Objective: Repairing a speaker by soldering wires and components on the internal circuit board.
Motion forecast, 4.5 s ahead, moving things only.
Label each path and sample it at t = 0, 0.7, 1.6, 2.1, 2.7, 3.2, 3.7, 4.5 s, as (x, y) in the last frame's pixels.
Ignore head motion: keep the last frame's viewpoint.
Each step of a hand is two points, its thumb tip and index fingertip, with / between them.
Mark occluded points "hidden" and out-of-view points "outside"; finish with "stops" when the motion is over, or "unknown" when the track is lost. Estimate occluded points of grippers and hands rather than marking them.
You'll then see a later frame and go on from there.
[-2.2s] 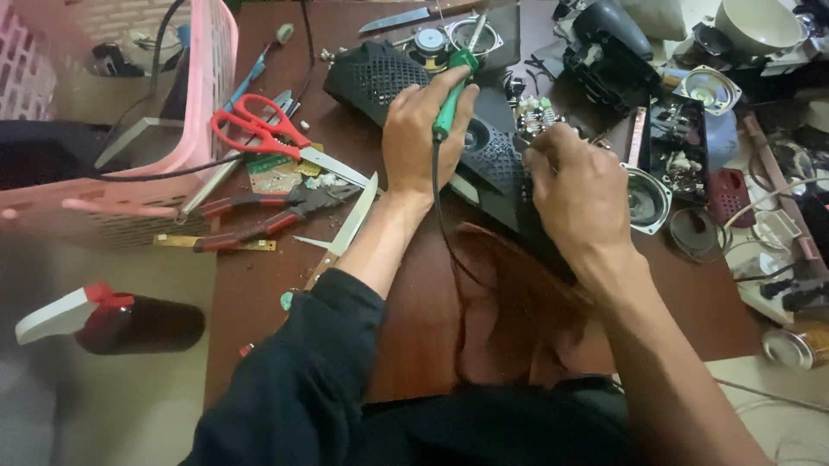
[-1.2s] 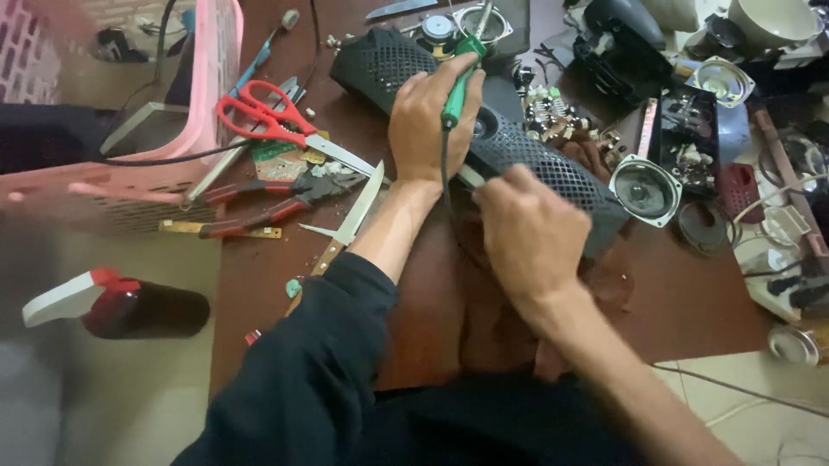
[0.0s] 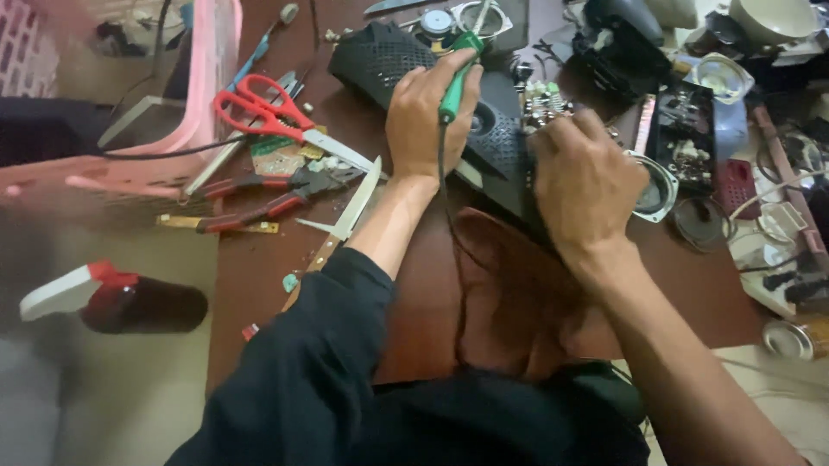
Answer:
right hand: (524, 131)/(539, 152) (510, 134)/(519, 143) (513, 143)/(519, 157) (497, 161)/(505, 171) (507, 153)/(513, 163) (526, 127)/(539, 141) (511, 147)/(531, 158) (504, 133)/(517, 146)

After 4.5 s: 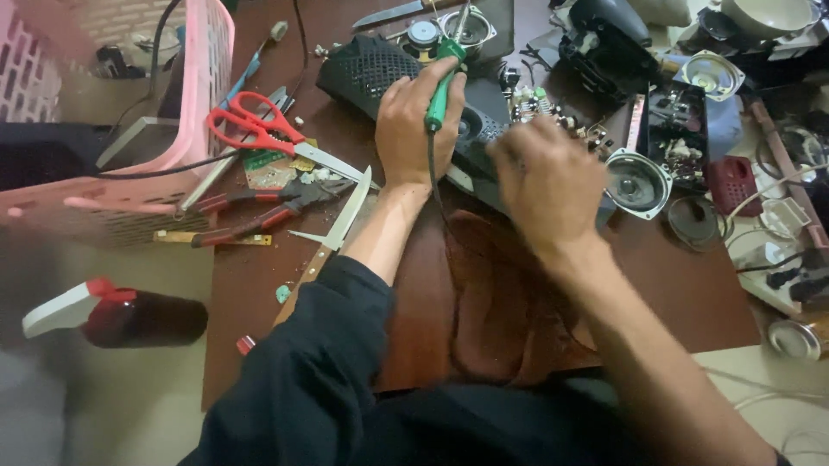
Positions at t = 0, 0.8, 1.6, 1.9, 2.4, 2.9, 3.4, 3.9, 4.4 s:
small flat metal blade: hidden hidden (509, 131) (533, 105) hidden hidden hidden hidden hidden
right hand: (487, 137)/(500, 150) (489, 150)/(498, 124) (523, 131)/(536, 156) (543, 113)/(544, 120) (506, 122)/(505, 130) (499, 122)/(491, 127) (513, 152)/(502, 145) (507, 141)/(497, 134) (513, 113)/(498, 117)

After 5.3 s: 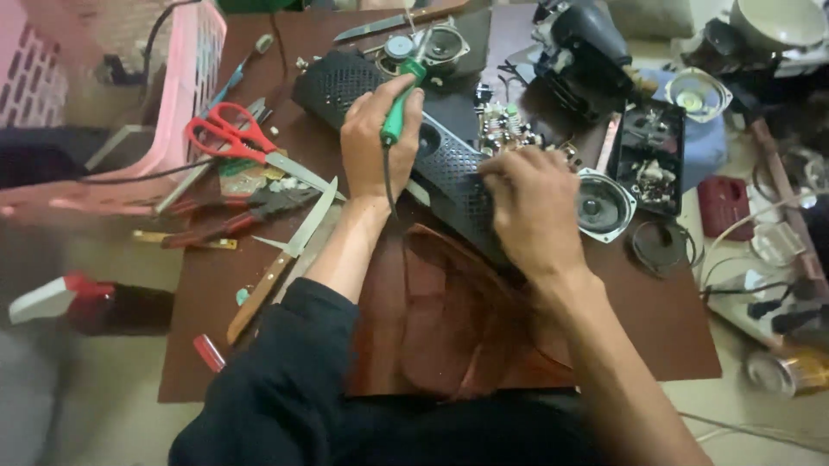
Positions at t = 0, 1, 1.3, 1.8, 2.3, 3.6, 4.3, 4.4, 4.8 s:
green soldering iron: (405, 88) (402, 209) (406, 250) (360, 209) (385, 223) (373, 238) (391, 244) (398, 246) (380, 236)
small flat metal blade: hidden (532, 147) (528, 145) (520, 141) (476, 152) (499, 152) (519, 138) (523, 135) (540, 123)
long black speaker housing with mesh grille: (427, 150) (421, 166) (430, 160) (422, 166) stops
left hand: (418, 95)/(417, 78) (406, 223)/(412, 180) (440, 278)/(425, 236) (329, 203)/(356, 201) (345, 216)/(376, 213) (362, 252)/(365, 224) (394, 269)/(393, 231) (399, 269)/(396, 232) (386, 237)/(379, 225)
right hand: (485, 178)/(480, 169) (543, 158)/(543, 144) (530, 152)/(534, 148) (528, 160)/(515, 134) (490, 163)/(496, 164) (515, 170)/(516, 162) (526, 152)/(529, 148) (501, 163)/(499, 154) (547, 137)/(538, 149)

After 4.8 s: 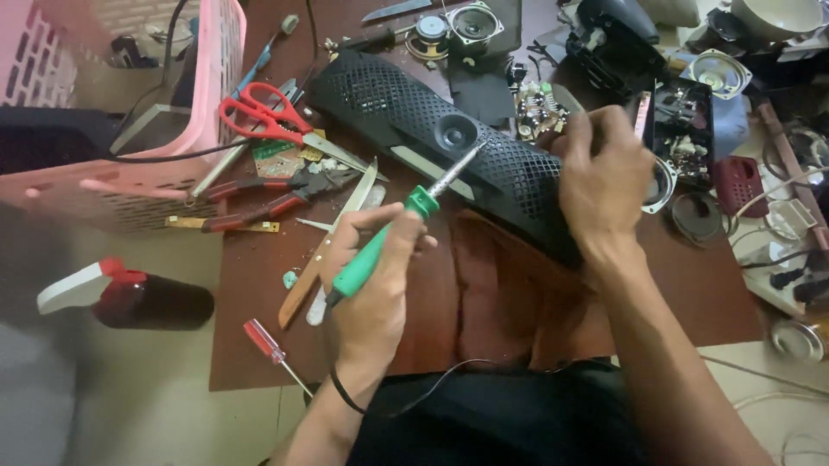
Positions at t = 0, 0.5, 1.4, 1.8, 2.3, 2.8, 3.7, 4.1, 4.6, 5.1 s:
green soldering iron: (408, 216) (446, 222) (459, 208) (461, 206) (462, 208) (458, 216) (467, 202) stops
small flat metal blade: (566, 100) (543, 120) stops
left hand: (414, 217)/(406, 207) (462, 225)/(450, 201) (485, 209)/(476, 208) (485, 204)/(477, 207) (483, 210)/(482, 212) (479, 218)/(472, 220) (489, 200)/(483, 205) (484, 206)/(477, 211) stops
right hand: (574, 113)/(564, 127) (555, 135)/(558, 145) stops

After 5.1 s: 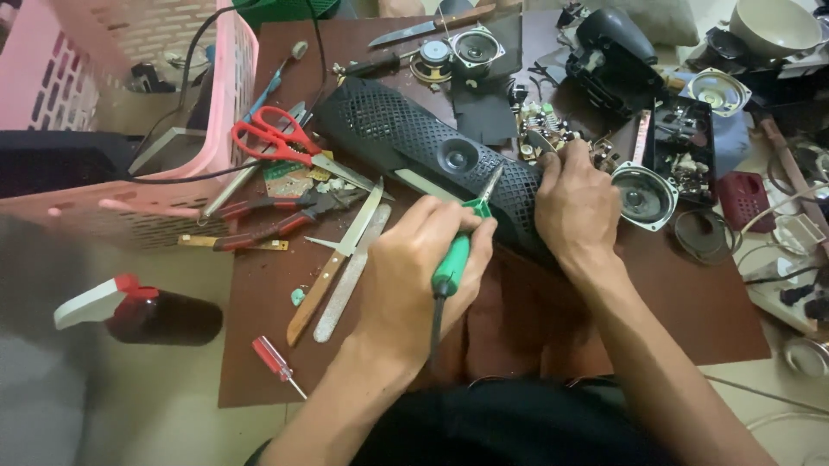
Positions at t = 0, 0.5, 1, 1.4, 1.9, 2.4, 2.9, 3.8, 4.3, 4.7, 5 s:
green soldering iron: (469, 225) (468, 224) (463, 222) (459, 230) (464, 228) (463, 225) (459, 225) (451, 231) (455, 229) (429, 166) (417, 135)
small flat metal blade: (540, 142) (537, 142) (539, 142) (537, 143) (538, 143) (537, 143) (537, 143) (539, 144) (539, 143) (533, 138) (511, 150)
left hand: (487, 222)/(479, 230) (486, 219)/(477, 233) (482, 217)/(471, 230) (478, 226)/(468, 238) (481, 227)/(474, 238) (481, 223)/(467, 239) (478, 222)/(464, 239) (467, 225)/(456, 244) (473, 225)/(461, 239) (471, 188)/(454, 174) (444, 137)/(442, 140)
right hand: (553, 154)/(561, 167) (550, 155)/(560, 166) (552, 155)/(564, 166) (552, 157)/(564, 168) (551, 155)/(563, 166) (551, 156)/(562, 169) (550, 154)/(563, 169) (550, 154)/(563, 167) (551, 152)/(563, 167) (546, 149)/(545, 158) (530, 156)/(538, 161)

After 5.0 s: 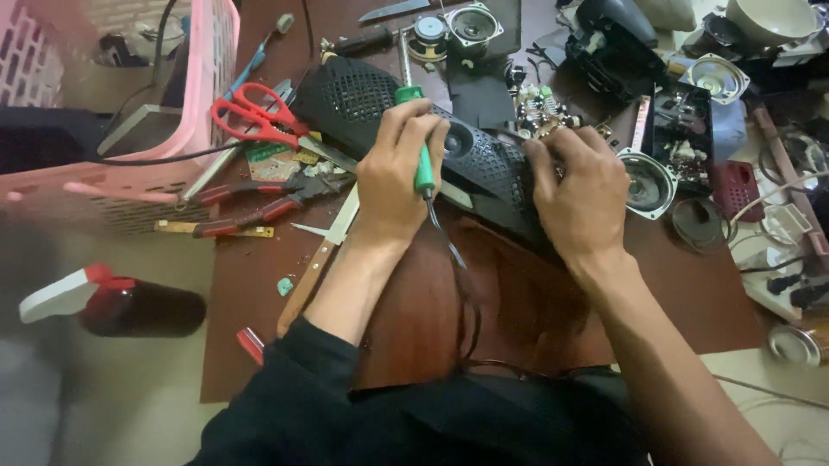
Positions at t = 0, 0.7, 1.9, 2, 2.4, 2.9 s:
small flat metal blade: (512, 135) (512, 141) hidden hidden (512, 130) (529, 136)
right hand: (532, 141)/(540, 147) (524, 152)/(540, 155) (563, 115)/(555, 111) (468, 166)/(466, 152) (485, 165)/(494, 172) (547, 140)/(543, 142)

